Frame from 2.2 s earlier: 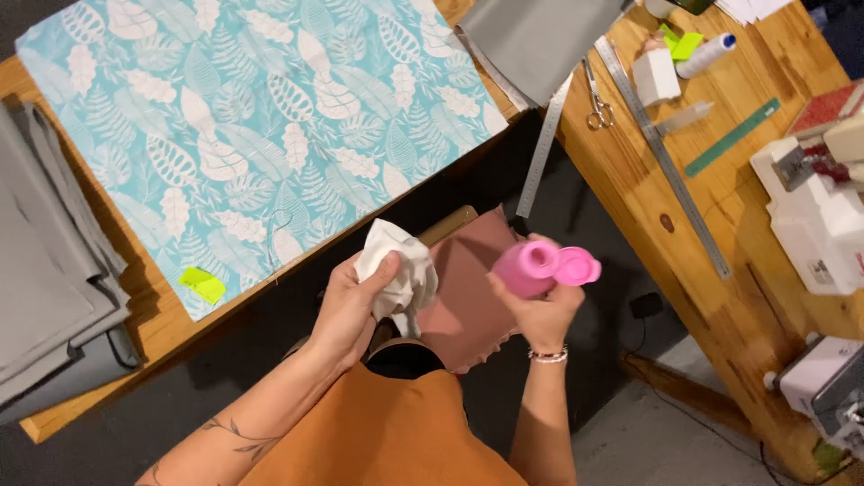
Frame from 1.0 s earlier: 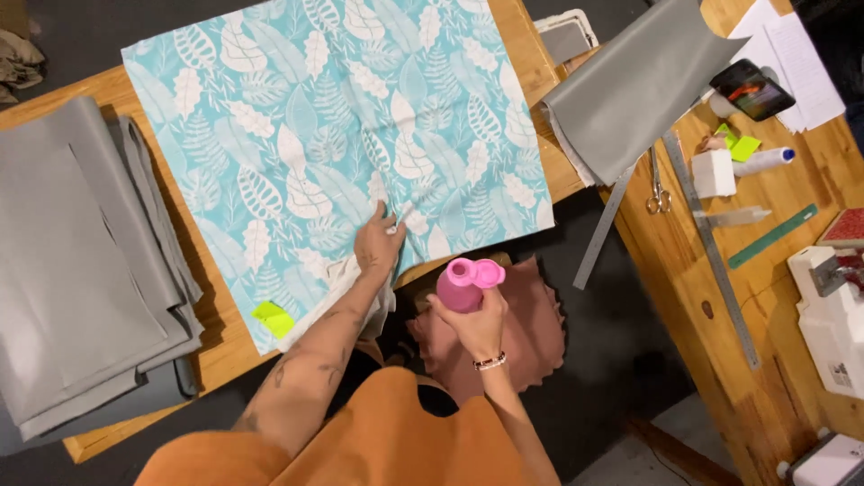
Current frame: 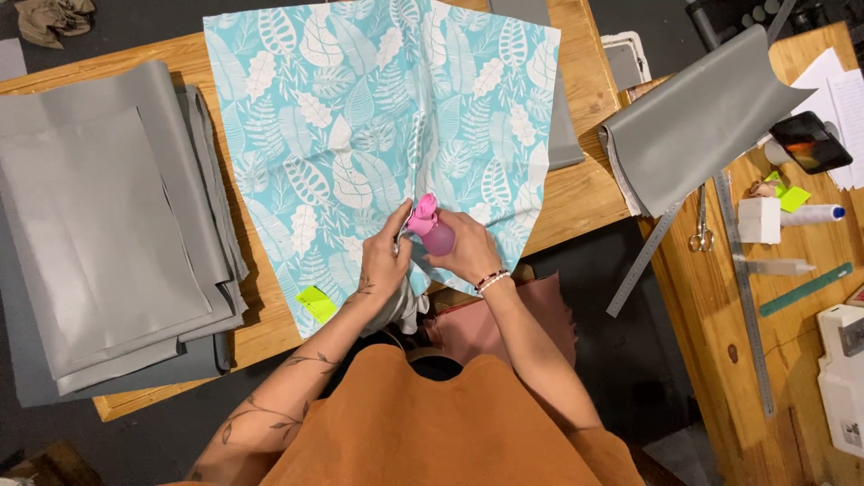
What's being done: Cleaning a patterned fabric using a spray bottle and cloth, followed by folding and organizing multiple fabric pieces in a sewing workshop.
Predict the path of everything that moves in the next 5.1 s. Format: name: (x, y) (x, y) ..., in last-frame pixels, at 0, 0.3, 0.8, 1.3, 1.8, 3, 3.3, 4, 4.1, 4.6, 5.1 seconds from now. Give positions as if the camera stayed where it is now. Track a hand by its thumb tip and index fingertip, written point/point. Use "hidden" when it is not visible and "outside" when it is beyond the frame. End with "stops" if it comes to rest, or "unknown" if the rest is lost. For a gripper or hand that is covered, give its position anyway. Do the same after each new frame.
pink plastic bottle: (436, 235) (457, 239) (463, 235) (465, 234) (441, 230) (650, 197) (640, 202) stops
white cleaning cloth: (402, 308) (402, 308) (402, 308) (402, 308) (402, 308) (402, 308) (416, 298) (471, 291) (468, 291) (451, 247) (446, 242)
turquoise leaf-patterned fabric: (385, 142) (385, 140) (384, 140) (383, 139) (383, 138) (412, 150) stops
left hand: (400, 242)/(408, 202) (405, 230)/(410, 195) (399, 228)/(397, 193) (400, 228)/(400, 193) (414, 232)/(416, 190) (365, 262)/(374, 240) (429, 288)/(414, 261) (453, 253)/(441, 189) (458, 253)/(442, 193) (443, 239)/(433, 177) (437, 244)/(434, 174)
right hand: (427, 258)/(433, 216) (435, 261)/(432, 215) (438, 256)/(432, 211) (438, 257)/(435, 212) (426, 252)/(438, 216) (626, 195)/(684, 199) (492, 268)/(500, 257) (527, 261)/(522, 252) (505, 261)/(516, 241) (453, 253)/(441, 234) (447, 247)/(433, 225)

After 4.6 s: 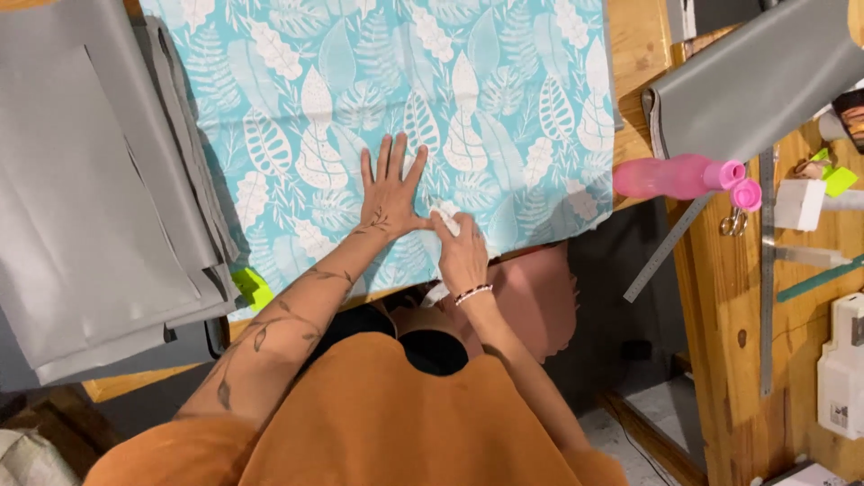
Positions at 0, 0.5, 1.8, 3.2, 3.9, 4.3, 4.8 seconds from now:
white cleaning cloth: (447, 229) (442, 222) (445, 228) (467, 315) (442, 236) (440, 229) (464, 261)
left hand: (438, 219)/(426, 147) (431, 226)/(428, 144) (434, 225)/(425, 144) (471, 305)/(468, 302) (432, 231)/(430, 153) (426, 231)/(428, 151) (421, 231)/(426, 148)
right hand: (450, 236)/(436, 214) (442, 226)/(426, 200) (448, 238)/(428, 216) (500, 319)/(506, 315) (442, 239)/(433, 222) (437, 238)/(429, 223) (434, 208)/(428, 192)

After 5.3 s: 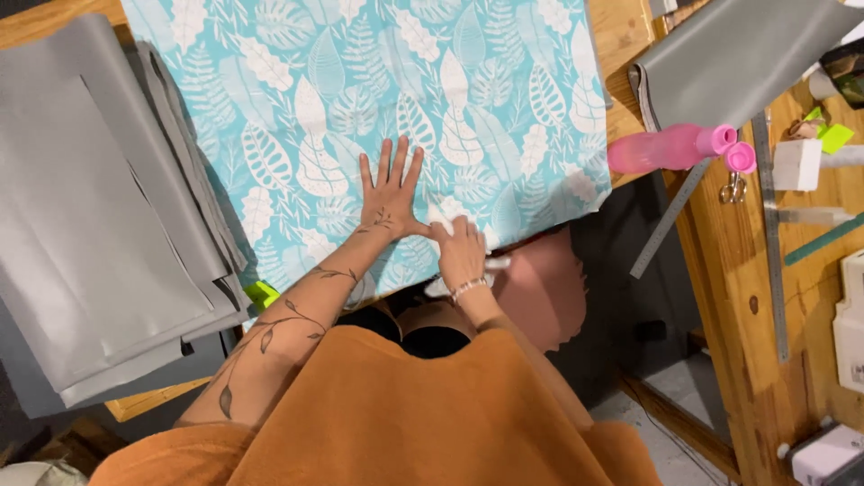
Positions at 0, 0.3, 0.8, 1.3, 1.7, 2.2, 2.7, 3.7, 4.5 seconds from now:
pink plastic bottle: (667, 149) (667, 149) (667, 149) (667, 149) (671, 151) (607, 184) (450, 204) (438, 191) (465, 192)
white cleaning cloth: (445, 232) (458, 260) (511, 287) (615, 237) (612, 219) (595, 242) (511, 267) (535, 210) (545, 241)
turquoise leaf-patterned fabric: (385, 105) (385, 105) (385, 105) (385, 105) (387, 106) (395, 106) (375, 96) (369, 95) (377, 93)
left hand: (430, 230)/(422, 148) (432, 233)/(424, 151) (449, 232)/(411, 169) (443, 216)/(400, 170) (440, 193)/(406, 161) (417, 162)/(410, 160) (396, 162)/(396, 142) (400, 177)/(392, 150) (416, 176)/(421, 150)
right hand: (445, 238)/(435, 228) (440, 222)/(428, 206) (575, 239)/(580, 246) (652, 179)/(737, 193) (654, 146)/(713, 149) (578, 190)/(633, 182) (440, 236)/(452, 182) (440, 222)/(442, 170) (451, 219)/(476, 172)

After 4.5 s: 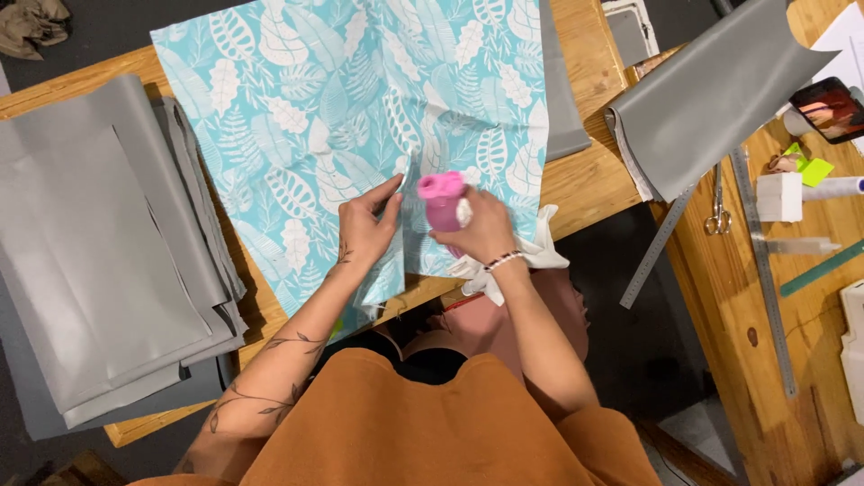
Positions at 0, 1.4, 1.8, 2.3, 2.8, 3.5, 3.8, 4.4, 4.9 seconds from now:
pink plastic bottle: (445, 213) (668, 177) (697, 221) (658, 179) (653, 175) stops
white cleaning cloth: (520, 257) (621, 241) (644, 270) (615, 236) (605, 250) (444, 284) stops
turquoise leaf-patterned fabric: (367, 128) (384, 139) stops
left hand: (396, 197)/(400, 174) (436, 256)/(437, 192) (431, 249)/(428, 183) (437, 247)/(422, 178) (437, 242)/(419, 175) (427, 241)/(415, 175) (420, 243)/(412, 172) stops
right hand: (431, 237)/(455, 195) (651, 177)/(698, 170) (674, 228)/(724, 210) (639, 180)/(690, 177) (662, 207)/(704, 224) (424, 222)/(419, 222) (413, 203)/(413, 198) (423, 219)/(418, 221) (430, 217)/(422, 220)

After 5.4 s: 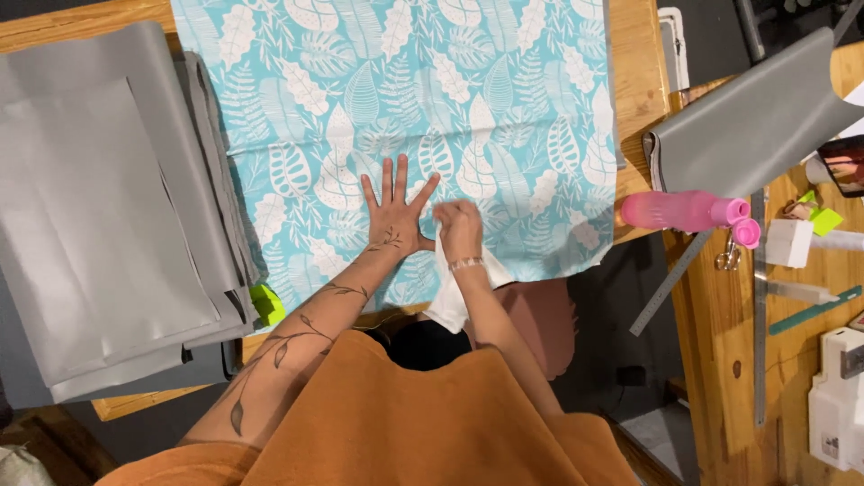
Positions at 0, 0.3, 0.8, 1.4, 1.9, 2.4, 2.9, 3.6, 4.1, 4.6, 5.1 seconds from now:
left hand: (436, 246)/(438, 172) (438, 247)/(440, 172) (437, 244)/(440, 172) (440, 247)/(442, 173) (442, 244)/(443, 173) (439, 248)/(441, 174) (437, 248)/(442, 175) (440, 247)/(441, 175) (452, 259)/(441, 175) (452, 260)/(445, 189) (447, 260)/(442, 189)
right hand: (439, 210)/(436, 212) (439, 223)/(437, 226) (435, 197)/(433, 199) (442, 224)/(436, 228) (433, 201)/(433, 204) (431, 198)/(431, 199) (435, 220)/(435, 220) (431, 196)/(432, 198) (441, 241)/(445, 240) (452, 226)/(451, 222) (439, 232)/(435, 230)

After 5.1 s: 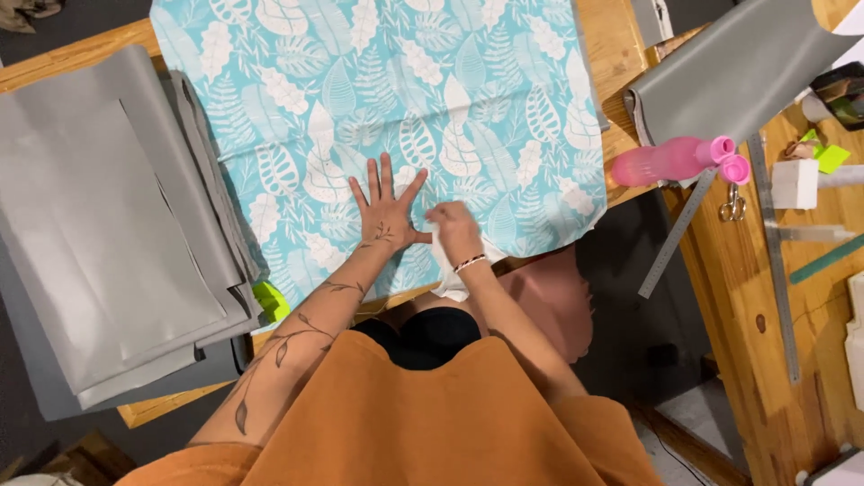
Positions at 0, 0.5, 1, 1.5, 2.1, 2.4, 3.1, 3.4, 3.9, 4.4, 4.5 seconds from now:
white cleaning cloth: (452, 266) (455, 265) (456, 266) (454, 272) (468, 264) (482, 268) (473, 276) (474, 274) (487, 265) stops
turquoise leaf-patterned fabric: (389, 119) (389, 119) (389, 119) (389, 119) (389, 119) (389, 119) (392, 129) (391, 137) (392, 143) stops
left hand: (439, 239)/(424, 169) (437, 240)/(425, 169) (432, 243)/(422, 169) (427, 238)/(417, 164) (430, 242)/(413, 189) (431, 227)/(395, 189) (404, 182)/(395, 182) (397, 174)/(391, 180) (394, 160)/(394, 175) (392, 167)/(386, 162) (406, 193)/(400, 197)
right hand: (431, 215)/(427, 213) (438, 212)/(429, 206) (425, 191)/(421, 193) (436, 216)/(424, 215) (476, 224)/(477, 216) (515, 223)/(514, 222) (464, 183)/(466, 180) (467, 173)/(466, 179) (484, 147)/(479, 152) stops

